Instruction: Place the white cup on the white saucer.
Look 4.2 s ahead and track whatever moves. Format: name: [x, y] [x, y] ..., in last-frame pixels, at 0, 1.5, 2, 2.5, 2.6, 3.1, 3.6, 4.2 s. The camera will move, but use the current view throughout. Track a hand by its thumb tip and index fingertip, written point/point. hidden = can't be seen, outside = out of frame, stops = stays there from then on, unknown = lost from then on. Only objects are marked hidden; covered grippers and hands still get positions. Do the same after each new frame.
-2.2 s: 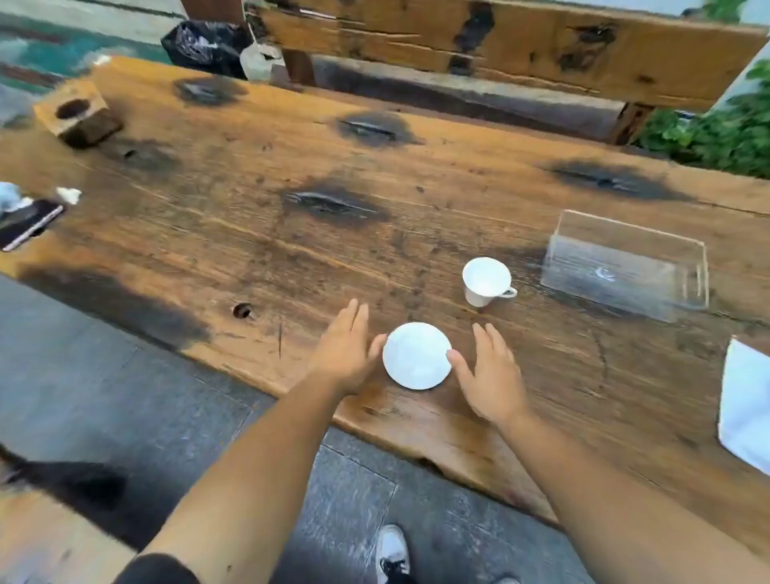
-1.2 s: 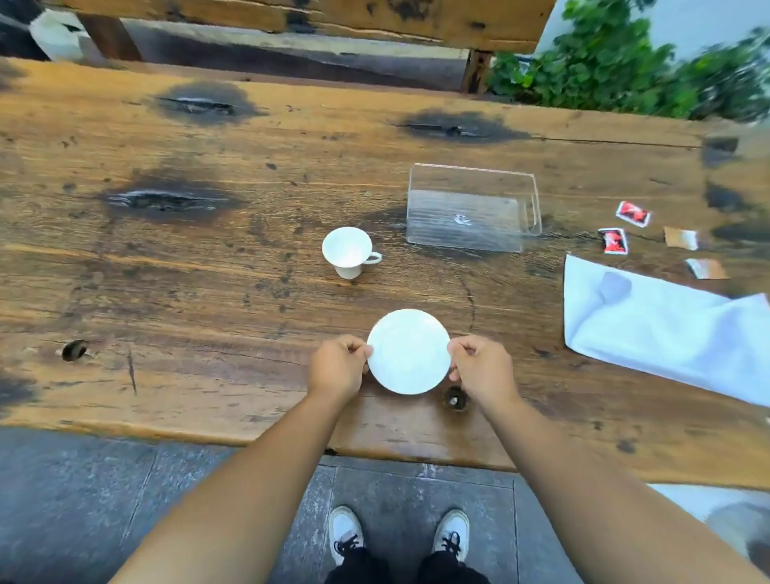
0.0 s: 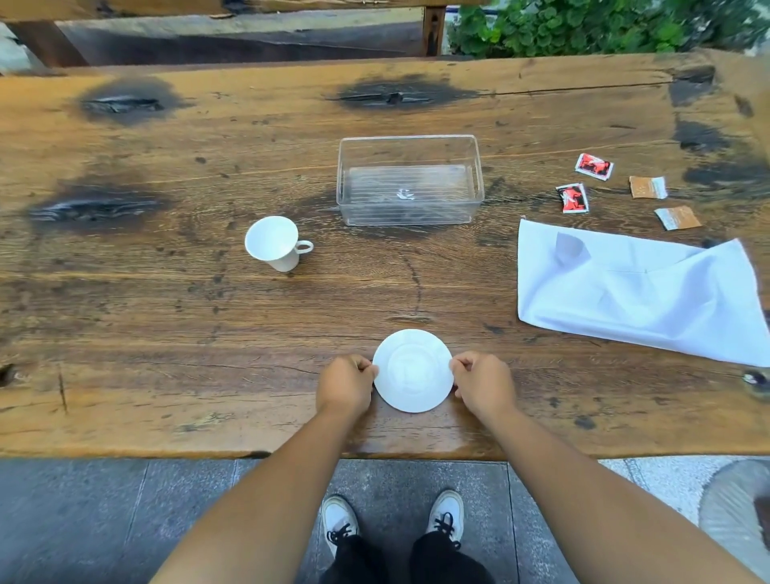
white cup: [274, 242] [275, 241] [293, 233] [403, 309] [411, 327] [413, 358] [413, 361] hidden
left hand: [374, 365]/[376, 377] [239, 235]/[243, 234] [263, 224]/[282, 236] [370, 296]/[389, 313] [378, 314]/[397, 328] [382, 343]/[396, 363] [381, 349]/[395, 359] [468, 316]/[458, 266]
right hand: [456, 361]/[447, 371] [296, 229]/[305, 227] [322, 217]/[309, 227] [435, 291]/[420, 302] [445, 308]/[430, 320] [446, 341]/[429, 350] [445, 345]/[429, 352] [522, 324]/[538, 295]

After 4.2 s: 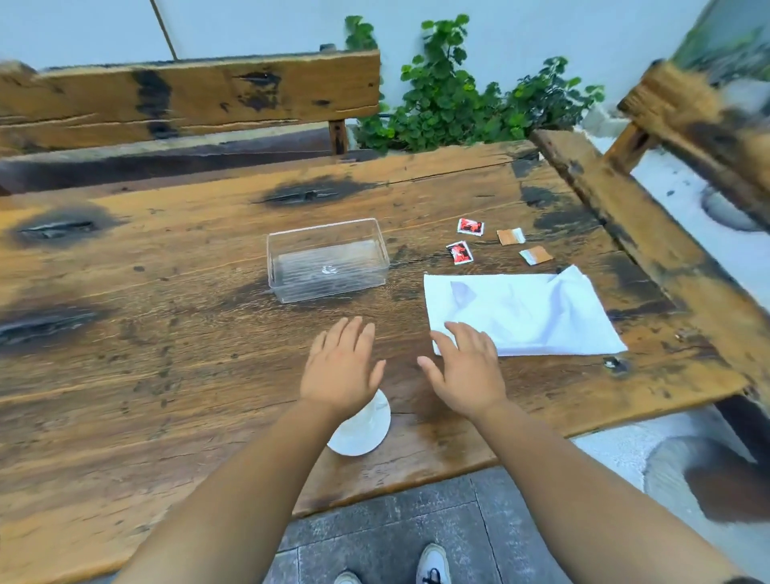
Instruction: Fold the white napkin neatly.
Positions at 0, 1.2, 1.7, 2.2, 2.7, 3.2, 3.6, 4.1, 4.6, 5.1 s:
white cloth napkin: [520, 313] [484, 345] [507, 256] [558, 110] [495, 333] [511, 390] [490, 382] [489, 397] [487, 393] [486, 388]
left hand: [382, 357]/[369, 320] [458, 286]/[443, 280] [472, 194]/[470, 193] [563, 43]/[573, 40] [491, 414]/[493, 407] [474, 394]/[486, 403] [427, 340]/[431, 343] [503, 359]/[487, 331] [467, 369]/[440, 341] [499, 379]/[468, 351]
right hand: [423, 355]/[434, 331] [587, 280]/[571, 276] [705, 185]/[688, 192] outside [696, 368]/[687, 367] [692, 352]/[684, 354] [607, 296]/[601, 299] [551, 346]/[546, 324] [544, 357]/[536, 333] [602, 346]/[624, 332]

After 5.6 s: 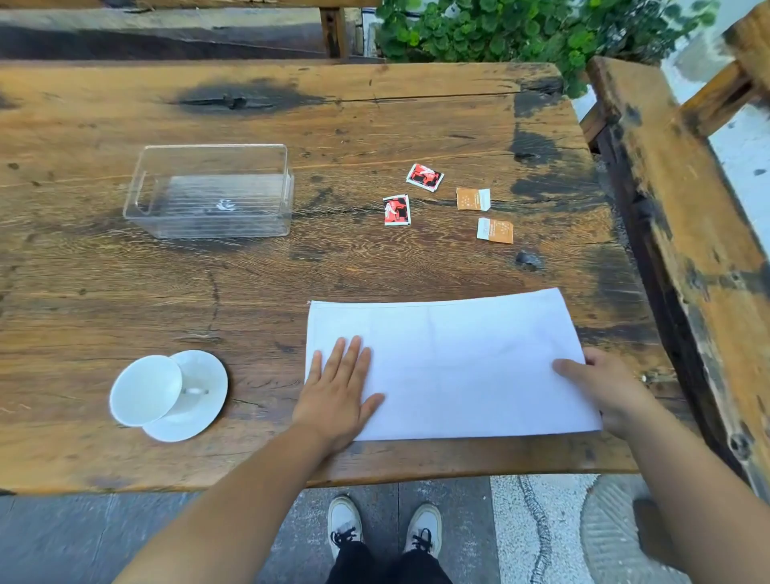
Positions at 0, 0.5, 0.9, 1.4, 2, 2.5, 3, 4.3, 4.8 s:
white cloth napkin: [443, 367] [432, 363] [417, 351] [404, 356] [415, 365] [418, 393] [425, 397] [424, 372] [411, 362]
left hand: [379, 389]/[364, 343] [380, 414]/[363, 368] [378, 417]/[362, 369] [320, 415]/[332, 370] [355, 395]/[374, 366] [376, 506]/[382, 431] [357, 420]/[364, 396] [412, 397]/[404, 348] [418, 408]/[384, 364]
right hand: [553, 363]/[556, 365] [489, 333]/[495, 332] [377, 361]/[386, 359] [344, 364]/[349, 381] [457, 375]/[456, 361] [475, 495]/[458, 435] [490, 410]/[488, 404] [437, 383]/[440, 346] [436, 365]/[439, 329]

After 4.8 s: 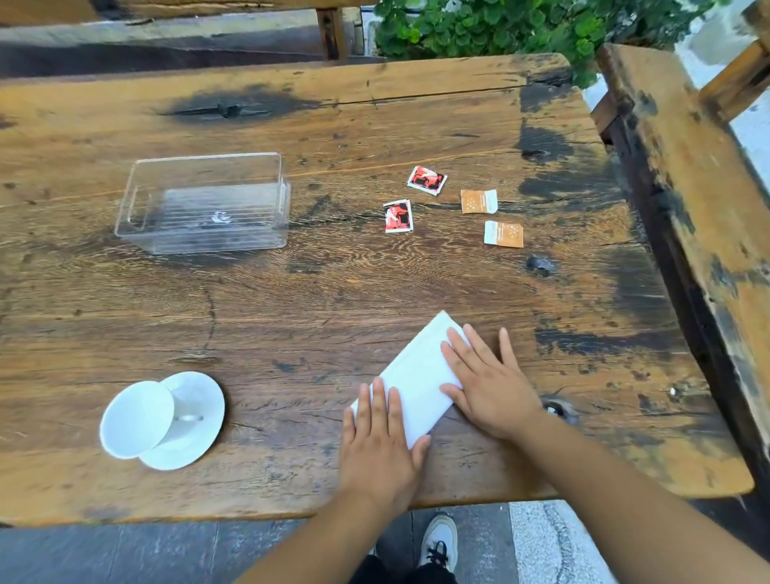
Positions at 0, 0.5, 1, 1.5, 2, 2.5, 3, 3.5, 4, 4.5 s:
white cloth napkin: [416, 379] [417, 390] [426, 460] [421, 432] [419, 425] [417, 416] [401, 425] [321, 423] [313, 408] [309, 411]
left hand: [425, 430]/[388, 382] [416, 477]/[401, 439] [397, 565]/[403, 462] [395, 450]/[389, 449] [383, 425]/[371, 421] [422, 449]/[412, 396] [398, 456]/[388, 396] [313, 452]/[303, 393] [301, 436]/[298, 379] [298, 438]/[292, 382]
right hand: [443, 382]/[446, 342] [436, 486]/[428, 428] [473, 526]/[444, 491] [447, 439]/[444, 427] [437, 404]/[455, 411] [430, 409]/[448, 393] [413, 458]/[420, 412] [324, 448]/[330, 397] [312, 433]/[319, 380] [306, 437]/[313, 383]

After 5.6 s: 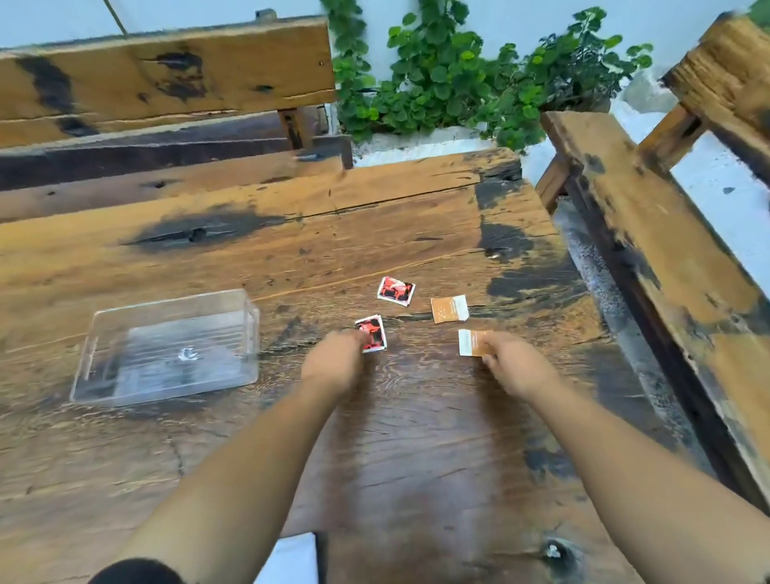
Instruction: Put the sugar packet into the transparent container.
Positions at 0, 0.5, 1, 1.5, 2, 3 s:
red sugar packet: [372, 334] [384, 334] [398, 311] [316, 328] [115, 359] hidden
red sugar packet: [396, 290] [396, 290] [404, 292] [318, 313] [95, 352] hidden
orange and white sugar packet: [474, 343] [466, 335] [444, 321] [412, 321] [185, 345] [155, 365]
orange and white sugar packet: [450, 309] [450, 309] [442, 311] [408, 314] [180, 338] [151, 353]
left hand: [353, 354]/[368, 341] [383, 318]/[385, 312] [396, 289]/[397, 283] [305, 318]/[304, 309] [79, 360]/[75, 359] [115, 381]/[94, 324]
right hand: [487, 356]/[480, 343] [459, 335]/[462, 328] [436, 313]/[440, 305] [396, 306]/[408, 288] [165, 322]/[177, 305] [138, 365]/[172, 311]

